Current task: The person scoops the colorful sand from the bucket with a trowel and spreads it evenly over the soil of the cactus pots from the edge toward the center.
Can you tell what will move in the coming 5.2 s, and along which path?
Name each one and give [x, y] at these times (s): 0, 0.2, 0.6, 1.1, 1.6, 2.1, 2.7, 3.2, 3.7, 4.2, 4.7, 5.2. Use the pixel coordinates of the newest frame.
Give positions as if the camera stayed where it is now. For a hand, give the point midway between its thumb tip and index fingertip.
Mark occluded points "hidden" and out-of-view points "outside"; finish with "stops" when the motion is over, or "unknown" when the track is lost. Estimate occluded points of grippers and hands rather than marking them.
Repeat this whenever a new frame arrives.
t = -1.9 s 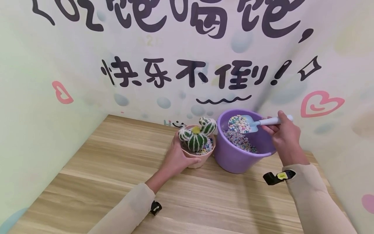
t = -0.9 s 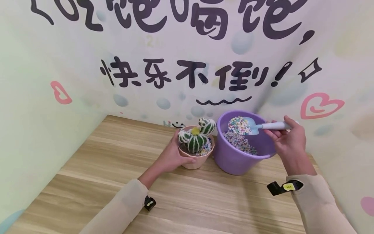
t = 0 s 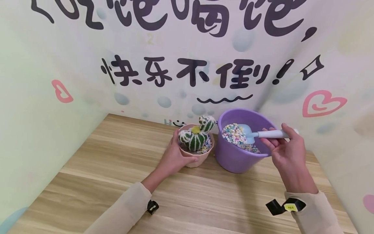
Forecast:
light blue trowel: [256, 135] [255, 138] [251, 144] [243, 147] [240, 148] [237, 151] [234, 154] [232, 155] [230, 154] stops
right hand: [284, 126] [283, 129] [280, 135] [271, 139] [266, 141] [264, 144] [258, 149] [255, 148] [254, 147] [253, 142] stops

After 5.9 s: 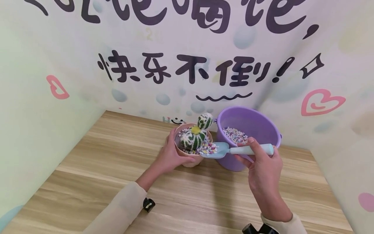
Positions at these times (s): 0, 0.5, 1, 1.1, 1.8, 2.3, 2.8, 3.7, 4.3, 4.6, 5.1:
light blue trowel: [230, 150] [230, 150] [231, 150] [231, 150] [229, 149] [226, 146] [231, 143] [251, 129] [266, 118] [265, 118] [261, 121]
right hand: [252, 137] [252, 136] [252, 135] [252, 135] [249, 132] [245, 130] [251, 124] [276, 112] [294, 101] [286, 99] [271, 101]

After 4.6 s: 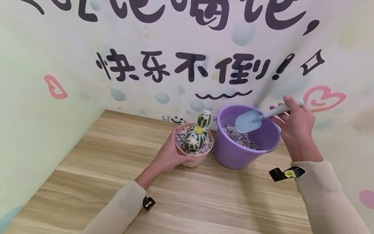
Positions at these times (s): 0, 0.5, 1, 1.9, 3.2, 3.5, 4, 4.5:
light blue trowel: [265, 116] [261, 119] [260, 123] [256, 121] [252, 126] stops
right hand: [286, 96] [271, 99] [267, 104] [260, 106] [261, 108] stops

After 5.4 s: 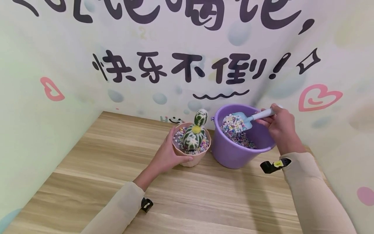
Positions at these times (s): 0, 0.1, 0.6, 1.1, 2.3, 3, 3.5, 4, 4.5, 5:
light blue trowel: [250, 120] [250, 118] [255, 116] [261, 118] [254, 138] [247, 146] [243, 151] [237, 154] [232, 155] [230, 155]
right hand: [271, 104] [273, 103] [283, 104] [288, 108] [283, 130] [279, 138] [275, 145] [266, 151] [261, 152] [257, 151]

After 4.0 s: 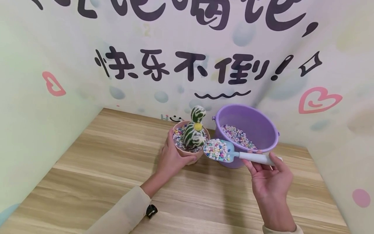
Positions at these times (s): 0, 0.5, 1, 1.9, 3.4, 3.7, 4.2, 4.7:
light blue trowel: [238, 154] [233, 154] [231, 154] [229, 150] [229, 151] [227, 152] [229, 151] [226, 151]
right hand: [267, 151] [261, 152] [258, 151] [254, 141] [253, 139] [252, 139] [253, 137] [250, 136]

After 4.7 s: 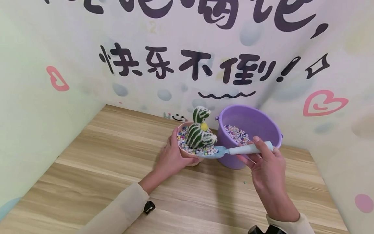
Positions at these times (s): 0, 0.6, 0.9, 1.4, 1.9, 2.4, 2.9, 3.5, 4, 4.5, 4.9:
light blue trowel: [229, 151] [225, 150] [223, 149] [221, 147] [224, 144] [229, 146] [226, 141] [224, 138] [229, 138] [236, 135] [248, 121]
right hand: [254, 138] [250, 137] [248, 136] [248, 133] [250, 130] [256, 131] [253, 126] [251, 125] [255, 123] [265, 118] [281, 109]

